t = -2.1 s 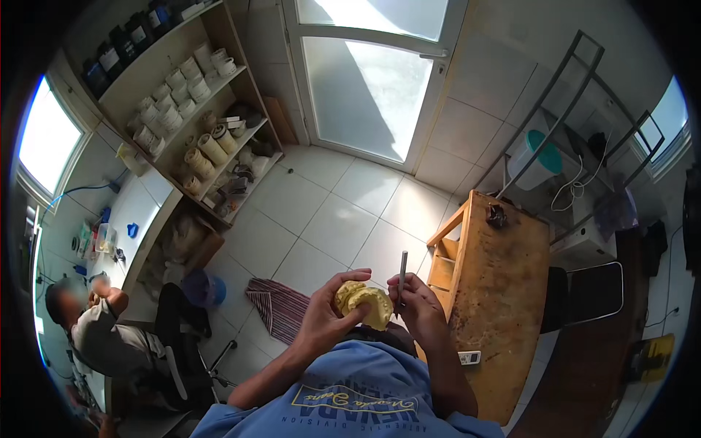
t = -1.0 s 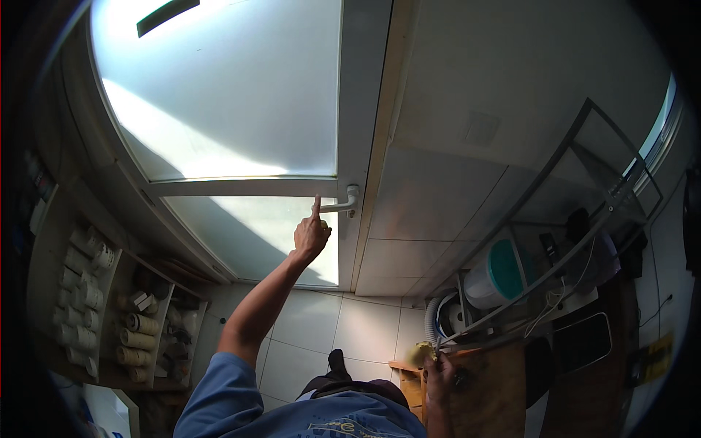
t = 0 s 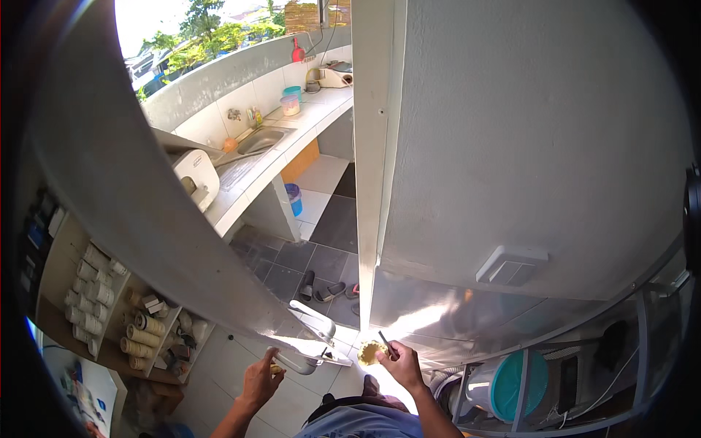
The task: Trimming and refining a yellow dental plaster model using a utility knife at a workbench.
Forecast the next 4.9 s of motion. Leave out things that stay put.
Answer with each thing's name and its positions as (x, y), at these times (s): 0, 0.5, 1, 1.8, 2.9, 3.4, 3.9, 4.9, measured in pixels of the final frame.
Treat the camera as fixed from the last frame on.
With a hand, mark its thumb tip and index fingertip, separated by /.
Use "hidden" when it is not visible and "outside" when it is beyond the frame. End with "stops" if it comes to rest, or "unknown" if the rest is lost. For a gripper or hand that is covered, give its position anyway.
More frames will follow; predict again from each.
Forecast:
yellow full-arch dental plaster model: (371, 353) (352, 359) (256, 282) (230, 220) (294, 186) (299, 171) (303, 153) (314, 117)
yellow crescent-shaped dental plaster model: (277, 371) hidden hidden hidden hidden hidden hidden (306, 123)
slim metal utility knife: (388, 345) (362, 347) (266, 270) (235, 212) (293, 182) (298, 168) (308, 151) (318, 117)
white door with frosted glass: (203, 263) (193, 307) hidden hidden (233, 295) (220, 277) hidden hidden
left hand: (285, 374)/(277, 354) (261, 390)/(254, 389) (226, 332)/(222, 332) (199, 218)/(200, 221) (327, 329)/(328, 330) (329, 322)/(334, 326) (255, 272)/(257, 273) (307, 126)/(305, 126)
right hand: (378, 353)/(385, 354) (356, 358)/(365, 354) (264, 281)/(267, 281) (234, 219)/(237, 223) (293, 183)/(295, 188) (300, 170)/(300, 174) (308, 155)/(308, 158) (316, 120)/(320, 121)

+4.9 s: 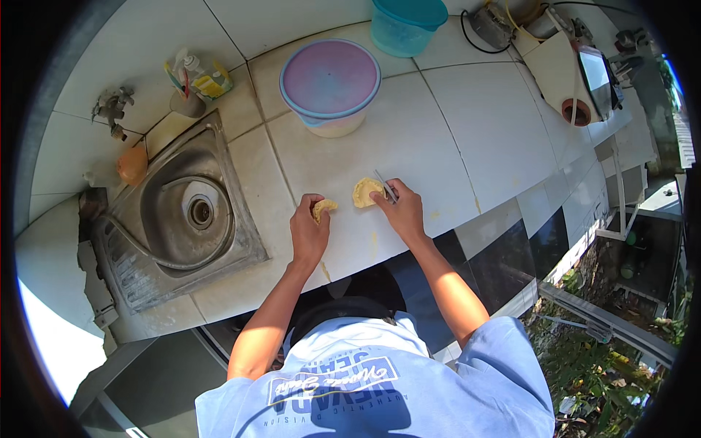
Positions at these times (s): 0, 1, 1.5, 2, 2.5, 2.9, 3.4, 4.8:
slim metal utility knife: (387, 187) (410, 171) (422, 163) stops
round purple lid with blue rim: (330, 77) (331, 73) (389, 44) (415, 92) stops
pink plastic scoop: hidden hidden (339, 106) (340, 102) (339, 87) (330, 101) (349, 84) (340, 91)
left hand: (324, 211)/(322, 201) (350, 125)/(291, 88) (305, 154)/(274, 128) (208, 171)/(201, 161) (146, 176)/(141, 173) (137, 176)/(132, 173) (192, 160)/(199, 150) (152, 93)/(151, 86)
right hand: (372, 195)/(386, 192) (327, 114)/(323, 91) (403, 45)/(405, 36) (347, 101)/(356, 100) (355, 83)/(362, 88) (338, 101)/(347, 103) (368, 85)/(373, 84) (359, 85)/(361, 66)

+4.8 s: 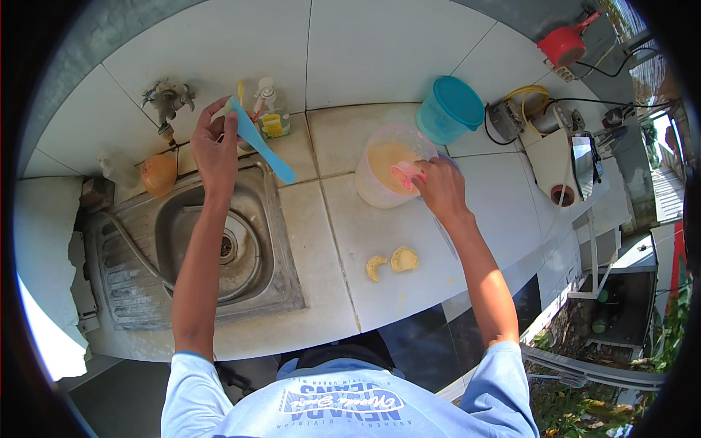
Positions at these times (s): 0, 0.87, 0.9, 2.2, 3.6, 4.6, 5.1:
pink plastic scoop: (405, 173) (387, 181) stops
light blue mixing spatula: (259, 142) (392, 167) (392, 166) (387, 217) (227, 223) (189, 323) (187, 323)
left hand: (235, 113)/(232, 104) (256, 250)/(244, 240) (257, 255)/(246, 245) (290, 182)/(340, 153) (156, 338)/(166, 306) (142, 321)/(157, 272) (141, 314)/(157, 265)
right hand: (419, 171)/(424, 155) (402, 172)/(401, 162) (398, 171)/(397, 162) (415, 231)/(401, 208) (234, 229)/(231, 219) (206, 329)/(189, 318) (214, 328)/(195, 320)

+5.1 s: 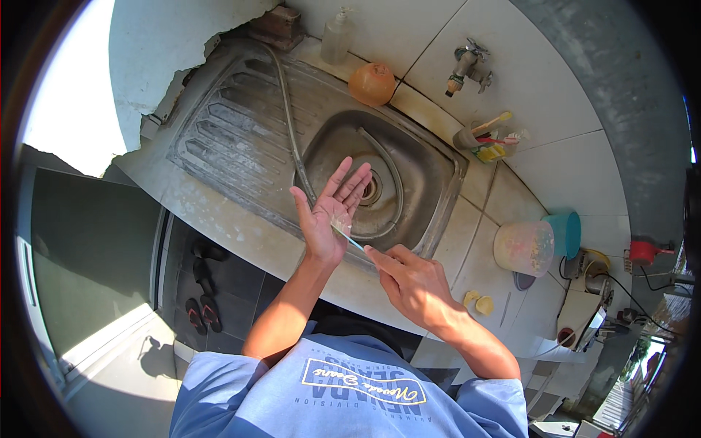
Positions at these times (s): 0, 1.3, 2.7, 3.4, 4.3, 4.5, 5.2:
light blue mixing spatula: (355, 243) (385, 266) (533, 251) (532, 246) (496, 282) (489, 269) (470, 279)
left hand: (289, 186)/(352, 161) (311, 188)/(370, 161) (378, 198)/(387, 195) (399, 218)/(404, 212) (458, 198)/(491, 204) (452, 195)/(489, 200) (459, 228)/(484, 196)
right hand: (390, 270)/(375, 249) (399, 286)/(391, 268) (529, 257)/(531, 255) (526, 251)/(529, 249) (498, 312)/(497, 288) (494, 303)/(494, 279) (466, 302)/(466, 284)

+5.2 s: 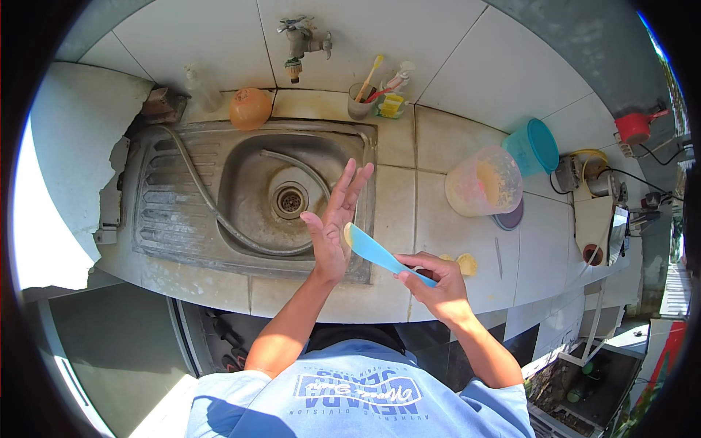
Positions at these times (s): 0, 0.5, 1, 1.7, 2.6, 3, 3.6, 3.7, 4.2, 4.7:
light blue mixing spatula: (386, 257) (368, 249) (369, 273) (391, 260) (391, 259) (385, 261) stops
left hand: (304, 218)/(356, 162) (284, 187)/(342, 154) unknown
right hand: (400, 282)/(392, 263) (400, 286)/(385, 266) (393, 289)/(381, 272) (418, 280)/(409, 259) (397, 274)/(399, 258) (360, 116)/(371, 96) (295, 29)/(311, 28) (293, 31)/(311, 31) (287, 123)/(290, 113) (315, 115)/(324, 103)

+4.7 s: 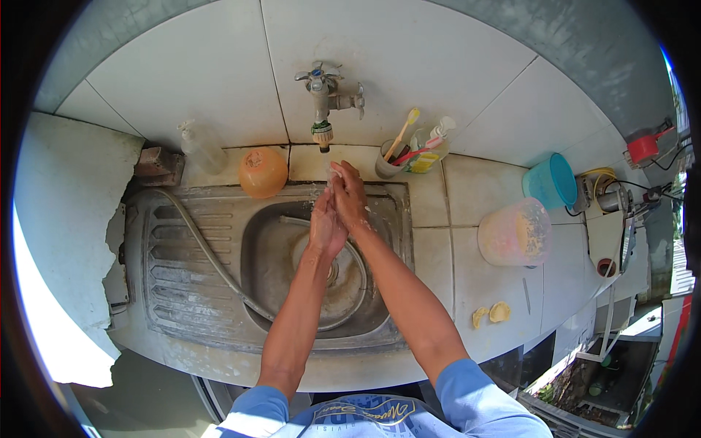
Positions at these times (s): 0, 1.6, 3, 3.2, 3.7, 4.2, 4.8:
yellow full-arch dental plaster model: (499, 313) (499, 313) (499, 313) (499, 313) (499, 312) (469, 359) (405, 366)
yellow crescent-shaped dental plaster model: (478, 316) (478, 316) (478, 316) (478, 316) (478, 316) (478, 316) (419, 362)
slim metal utility knife: (527, 296) (527, 296) (527, 296) (522, 287) (506, 300) (485, 335) (436, 354)
left hand: (326, 190)/(343, 179) (242, 86)/(237, 87) outside outside (455, 337)/(456, 340) (449, 337)/(465, 340) (378, 355)/(406, 342)
right hand: (334, 176)/(342, 160) (291, 231)/(295, 230) (525, 303)/(531, 293) (520, 294)/(523, 283) (497, 302)/(499, 302) (477, 337)/(478, 325) (429, 361)/(432, 348)

